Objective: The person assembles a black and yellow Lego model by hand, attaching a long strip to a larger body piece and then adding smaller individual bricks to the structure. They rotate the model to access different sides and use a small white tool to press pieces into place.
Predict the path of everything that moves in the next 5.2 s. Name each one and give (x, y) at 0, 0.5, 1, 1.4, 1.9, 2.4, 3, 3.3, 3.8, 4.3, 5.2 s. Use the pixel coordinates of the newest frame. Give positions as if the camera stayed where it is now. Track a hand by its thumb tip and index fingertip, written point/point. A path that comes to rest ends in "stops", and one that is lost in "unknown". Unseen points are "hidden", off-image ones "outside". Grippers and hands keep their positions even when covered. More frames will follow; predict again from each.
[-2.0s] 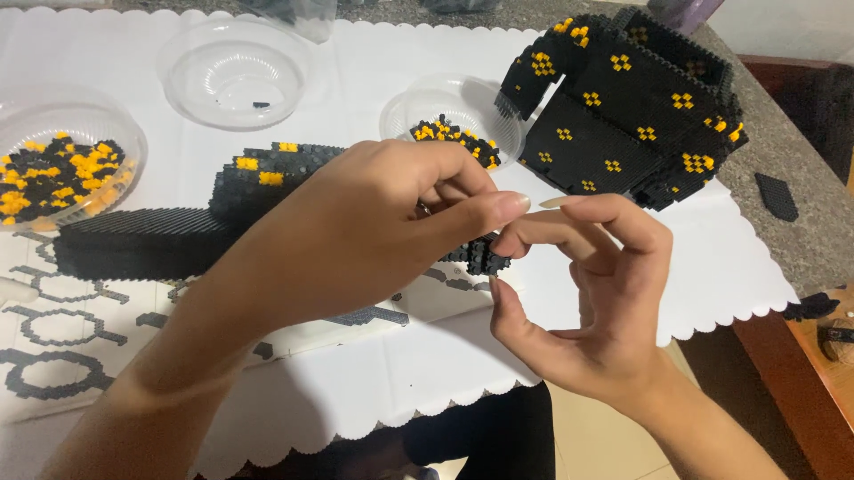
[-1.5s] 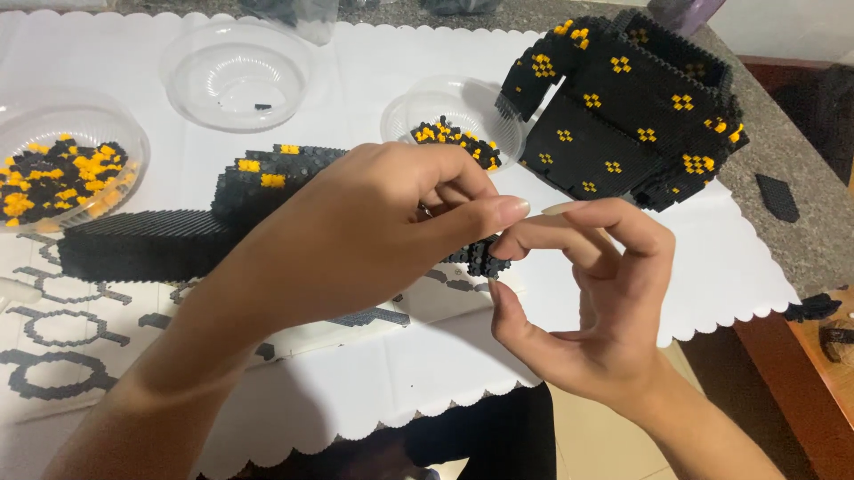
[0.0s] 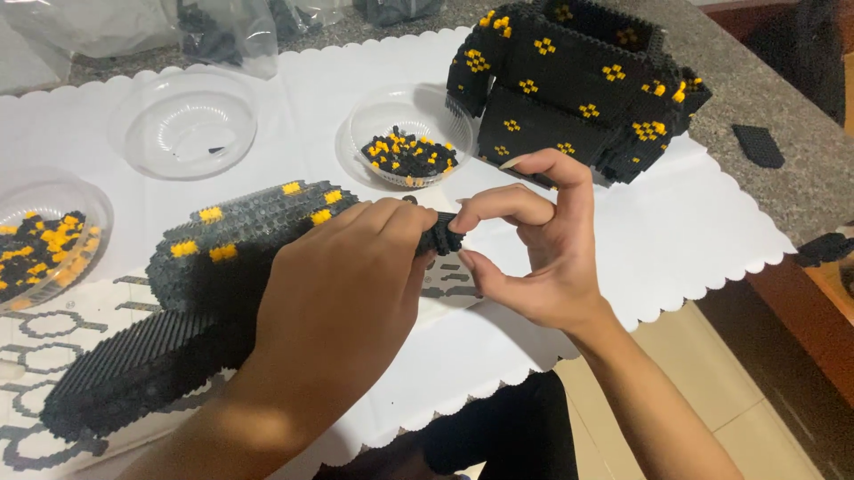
black and yellow brick head model with long ears: (240, 273) (231, 275) (220, 279) (218, 282) (197, 275) (150, 273) (183, 308) (231, 288) (232, 292) (192, 300) (190, 314)
left hand: (421, 256)/(425, 233) (424, 264)/(431, 220) (412, 267)/(452, 219) (405, 251)/(451, 236) (400, 250)/(435, 256) (336, 358)/(342, 341) (295, 423)/(297, 421) (335, 404)/(334, 402) (359, 402)/(345, 377) (381, 378)/(333, 416) (411, 357)/(352, 381)
right hand: (465, 257)/(518, 180) (460, 257)/(518, 182) (452, 253)/(507, 171) (449, 253)/(501, 177) (445, 257)/(491, 179) (373, 334)/(429, 246) (347, 374)/(329, 324) (367, 350)/(371, 317) (377, 353)/(376, 306) (358, 368)/(335, 311) (385, 358)/(372, 320)

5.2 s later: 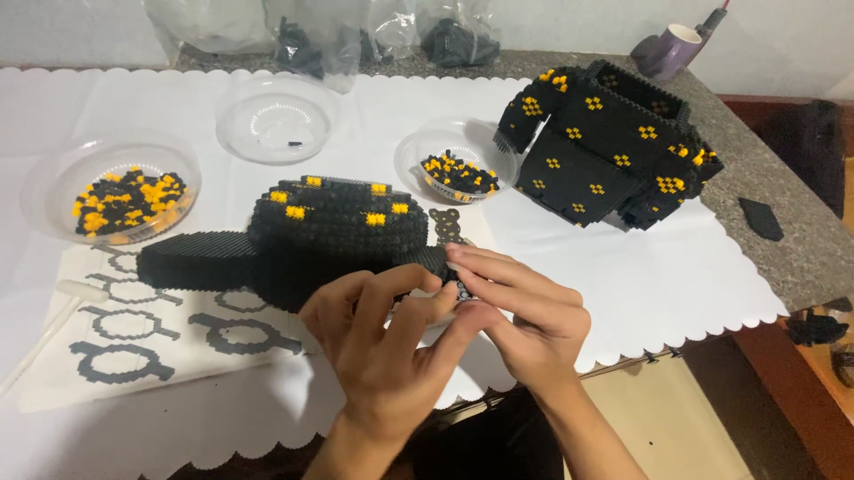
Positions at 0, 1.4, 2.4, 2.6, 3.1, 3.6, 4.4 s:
black and yellow brick head model with long ears: (334, 240) (294, 197) (281, 192) (282, 193) (277, 196) stops
small black brick piece: hidden hidden (482, 282) (513, 252) (479, 210) stops
left hand: (491, 298)/(445, 308) (417, 211)/(420, 220) (433, 226)/(413, 219) stops
right hand: (464, 302)/(458, 272) (476, 230)/(477, 205) (484, 291)/(482, 278) (507, 261)/(513, 252) (481, 212)/(492, 203) (485, 214)/(484, 190) (487, 228)/(501, 206)

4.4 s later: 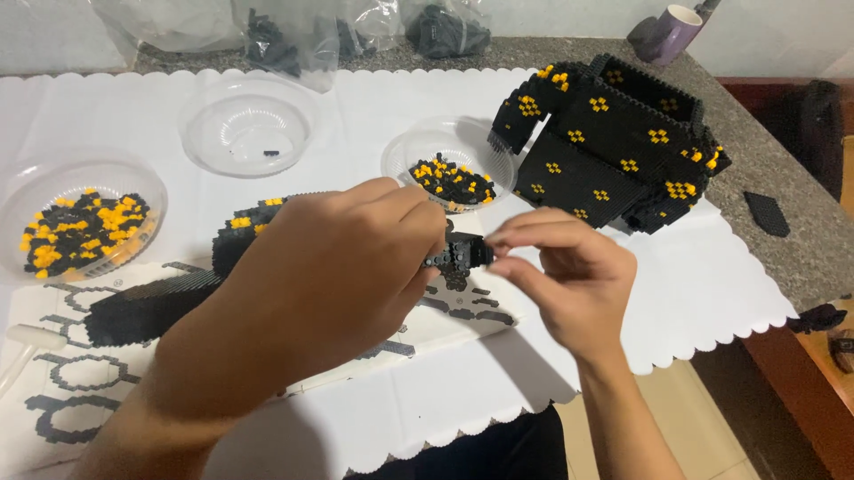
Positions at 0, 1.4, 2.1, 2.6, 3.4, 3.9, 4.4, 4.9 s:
black and yellow brick head model with long ears: (237, 247) (235, 252) (282, 235) (333, 278) (325, 286) (320, 287) (325, 286) (327, 285)
small white plastic hammer: (19, 360) (19, 360) (19, 360) (19, 360) (420, 367) (435, 355) (428, 339) (448, 344)
left hand: (422, 265)/(410, 265) (416, 261)/(410, 262) (377, 299)/(403, 263) (38, 443)/(48, 408) (290, 420)/(288, 393) (380, 428)/(381, 386) (374, 402)/(367, 356) (377, 424)/(389, 371)
right hand: (490, 269)/(506, 245) (477, 276)/(503, 213) (444, 274)/(442, 236) (445, 263)/(444, 237) (447, 280)/(438, 236) (456, 285)/(432, 242) (454, 283)/(443, 243) (454, 277)/(433, 240)

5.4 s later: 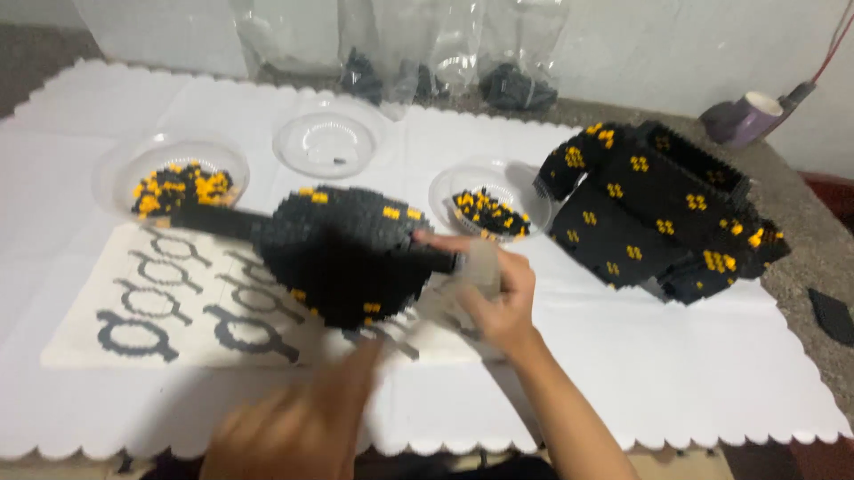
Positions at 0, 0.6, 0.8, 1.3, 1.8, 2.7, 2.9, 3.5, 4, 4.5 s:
black and yellow brick head model with long ears: (344, 253) (339, 244) (338, 243) (341, 242) (345, 245) (343, 244) (345, 247) (354, 247) (360, 233) (361, 226)
small white plastic hammer: (427, 309) (421, 301) (426, 304) (433, 323) (422, 368) (420, 292) (402, 309) (260, 351) hidden hidden
left hand: (359, 372)/(369, 331) (350, 377)/(368, 341) (387, 399)/(373, 348) (377, 400)/(374, 395) (334, 417)/(354, 386) (348, 388)/(357, 355) (333, 377)/(351, 342) (204, 367)/(218, 348) (287, 302)/(260, 202) (348, 277)/(326, 163)
right hand: (445, 275)/(430, 239) (450, 275)/(434, 239) (446, 271)/(432, 234) (441, 270)/(432, 235) (439, 275)/(431, 234) (447, 274)/(438, 234) (452, 266)/(439, 236) (487, 242)/(486, 211) (493, 233)/(492, 196) (487, 236)/(483, 198)

